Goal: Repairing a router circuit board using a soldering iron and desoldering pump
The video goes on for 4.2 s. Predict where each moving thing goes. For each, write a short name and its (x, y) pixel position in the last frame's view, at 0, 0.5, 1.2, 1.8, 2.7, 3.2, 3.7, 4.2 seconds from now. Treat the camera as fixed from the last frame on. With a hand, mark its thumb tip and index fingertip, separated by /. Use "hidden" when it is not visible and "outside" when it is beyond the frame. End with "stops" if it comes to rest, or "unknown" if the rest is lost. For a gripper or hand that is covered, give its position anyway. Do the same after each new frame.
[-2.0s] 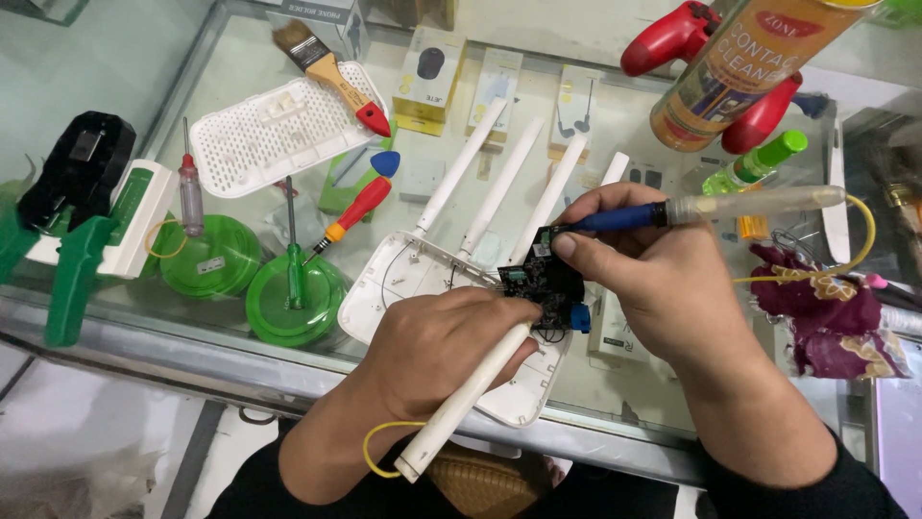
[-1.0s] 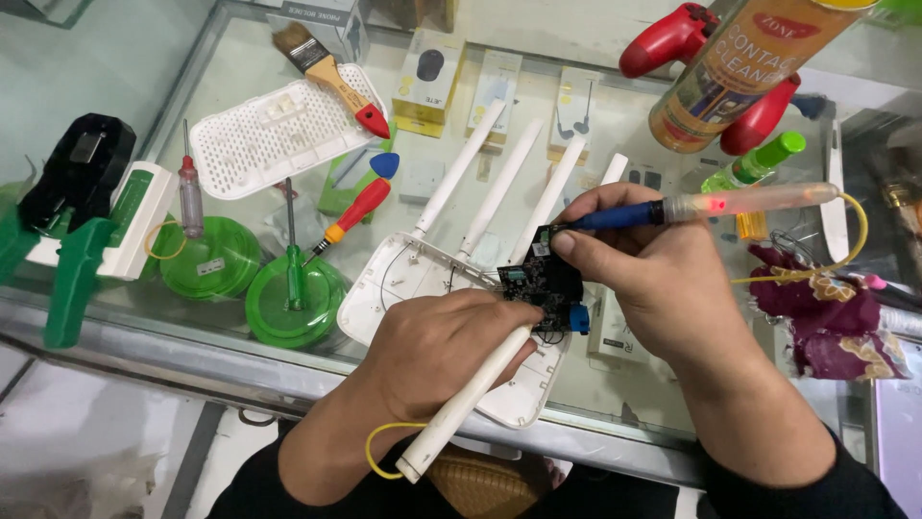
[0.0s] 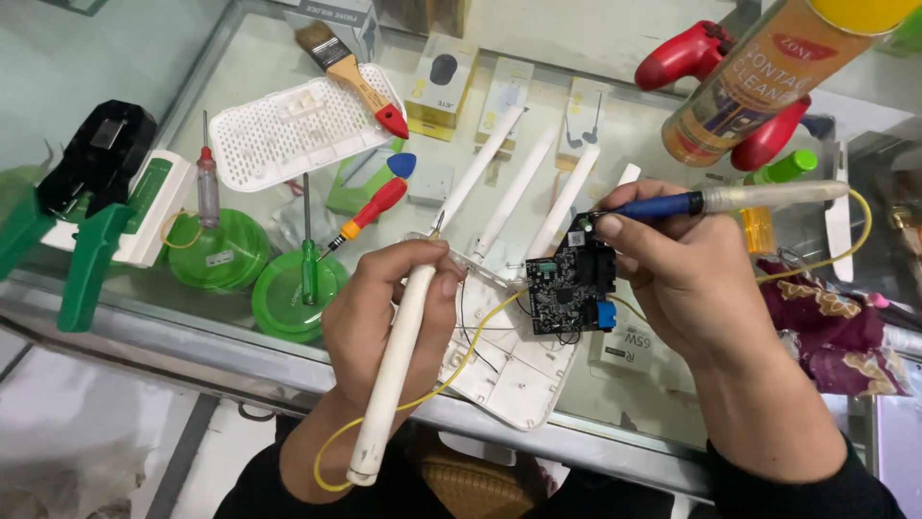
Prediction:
blue and clear LED probe pen: (713, 200) (726, 199) (705, 216) (711, 223) (710, 225) (711, 226) (701, 215) (699, 219)
white probe pen with yellow wire: (393, 368) (445, 389) (464, 404) (466, 408) (467, 402) stops
left hand: (444, 279)/(434, 252) (504, 303)/(514, 285) (530, 337)/(537, 310) (529, 338)/(540, 315) (536, 342)/(542, 312) (537, 343)/(541, 314) (533, 335)/(540, 311) (531, 343)/(539, 315)
right hand: (605, 225)/(615, 203) (612, 222)/(622, 203) (583, 244)/(594, 227) (578, 253)/(591, 234) (577, 254)/(589, 238) (576, 254)/(588, 239) (581, 244)/(592, 227) (573, 252)/(586, 232)

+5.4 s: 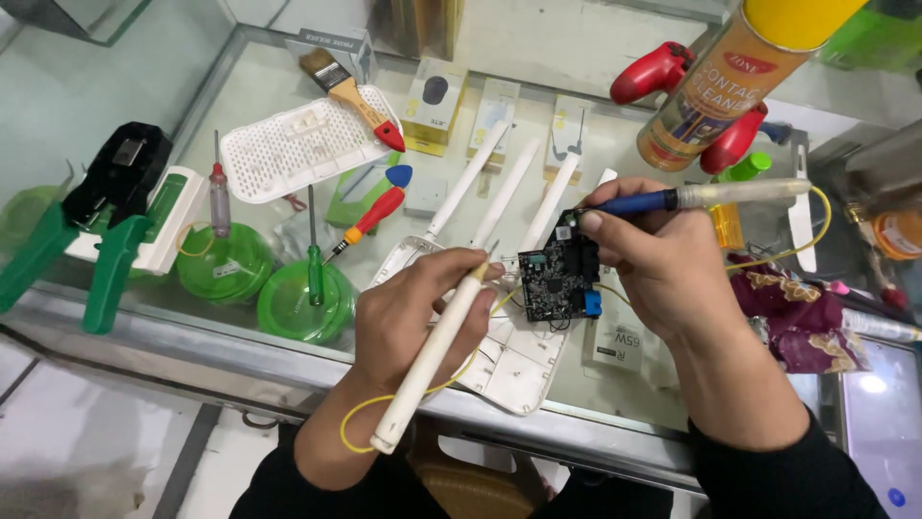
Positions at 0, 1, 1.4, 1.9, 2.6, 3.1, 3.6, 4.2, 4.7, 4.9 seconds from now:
black router circuit board: (559, 275) (562, 269) (546, 283) (542, 291) (542, 291) (540, 293) (540, 293) (551, 277) (577, 254) (577, 255)
blue and clear LED probe pen: (691, 196) (698, 196) (677, 222) (670, 232) (667, 234) (667, 248) (669, 248) (693, 217) (726, 194) (726, 192)
white probe pen with yellow wire: (429, 359) (448, 381) (454, 391) (449, 385) (450, 380) (451, 383) (453, 380) (445, 389) (404, 358) (406, 360)
left hand: (487, 291)/(475, 253) (505, 310)/(510, 295) (520, 321)/(518, 298) (511, 317)/(508, 299) (510, 315)/(510, 296) (513, 316)/(513, 294) (509, 313)/(511, 293) (509, 323)/(513, 297) (443, 278)/(433, 253) (448, 280)/(441, 255)
right hand: (585, 223)/(599, 203) (591, 210)/(605, 195) (559, 247)/(572, 228) (554, 258)/(565, 239) (550, 261)/(560, 241) (545, 260)/(560, 244) (544, 260)/(559, 243) (579, 234)/(593, 214) (623, 197)/(637, 182) (621, 198)/(636, 184)

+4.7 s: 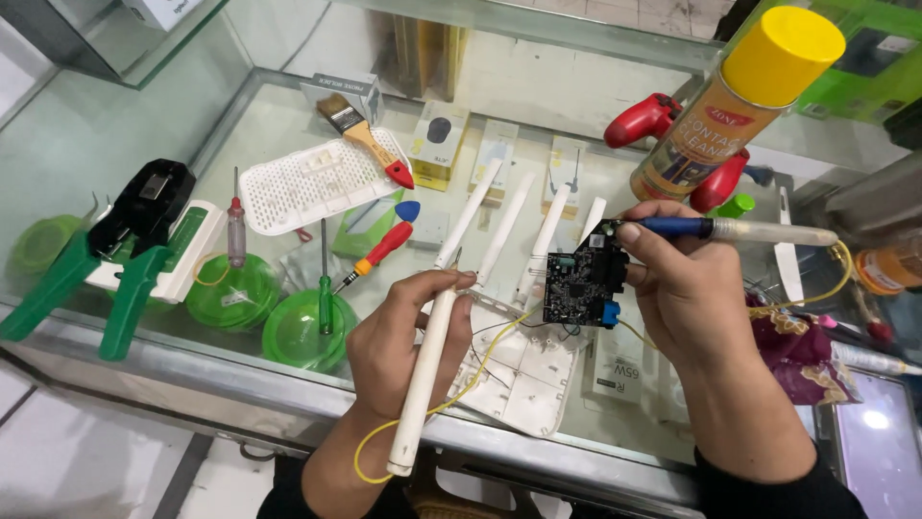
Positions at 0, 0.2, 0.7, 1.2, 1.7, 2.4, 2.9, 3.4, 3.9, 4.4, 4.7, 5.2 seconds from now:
black router circuit board: (583, 283) (584, 283) (586, 285) (582, 289) (583, 291) (581, 292) (580, 293) (576, 300) stops
blue and clear LED probe pen: (722, 229) (721, 228) (709, 222) (705, 223) (708, 227) (705, 227) (705, 228) (694, 235) stops
white probe pen with yellow wire: (424, 378) (426, 379) (494, 394) (500, 411) (498, 408) (499, 408) (500, 409) (509, 421) stops
left hand: (461, 301)/(453, 279) (466, 304)/(460, 280) (550, 354)/(550, 326) (547, 362)/(554, 330) (545, 358)/(547, 326) (546, 355)/(546, 325) (547, 356)/(547, 327) (557, 362)/(560, 339) (554, 359)/(558, 337) stops
right hand: (626, 230)/(639, 217) (625, 231)/(638, 218) (614, 226)/(629, 215) (609, 231)/(621, 224) (610, 235)/(622, 225) (606, 240)/(620, 227) (604, 243)/(619, 229) (589, 256)/(602, 241) stops

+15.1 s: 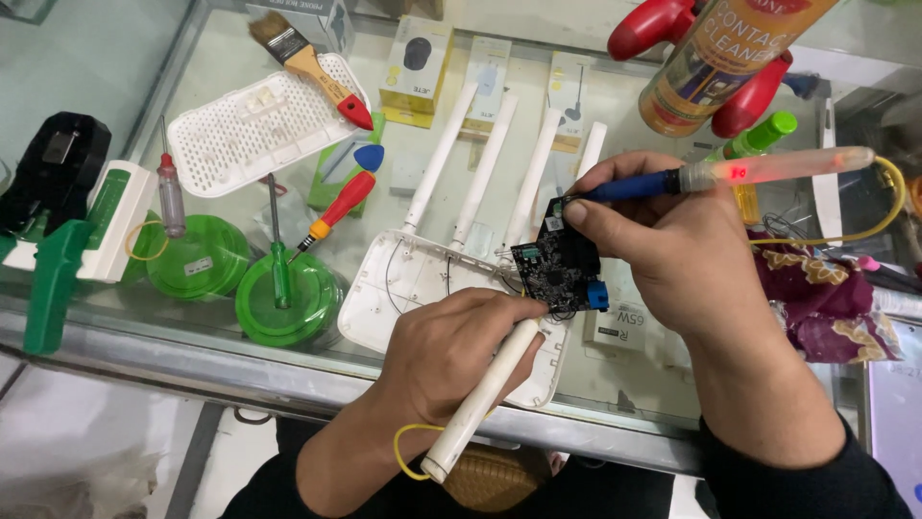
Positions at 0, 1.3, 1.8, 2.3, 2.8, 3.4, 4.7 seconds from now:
white probe pen with yellow wire: (481, 398) (467, 388) stops
left hand: (533, 332)/(538, 307) (523, 323)/(523, 291) (521, 323)/(521, 288) stops

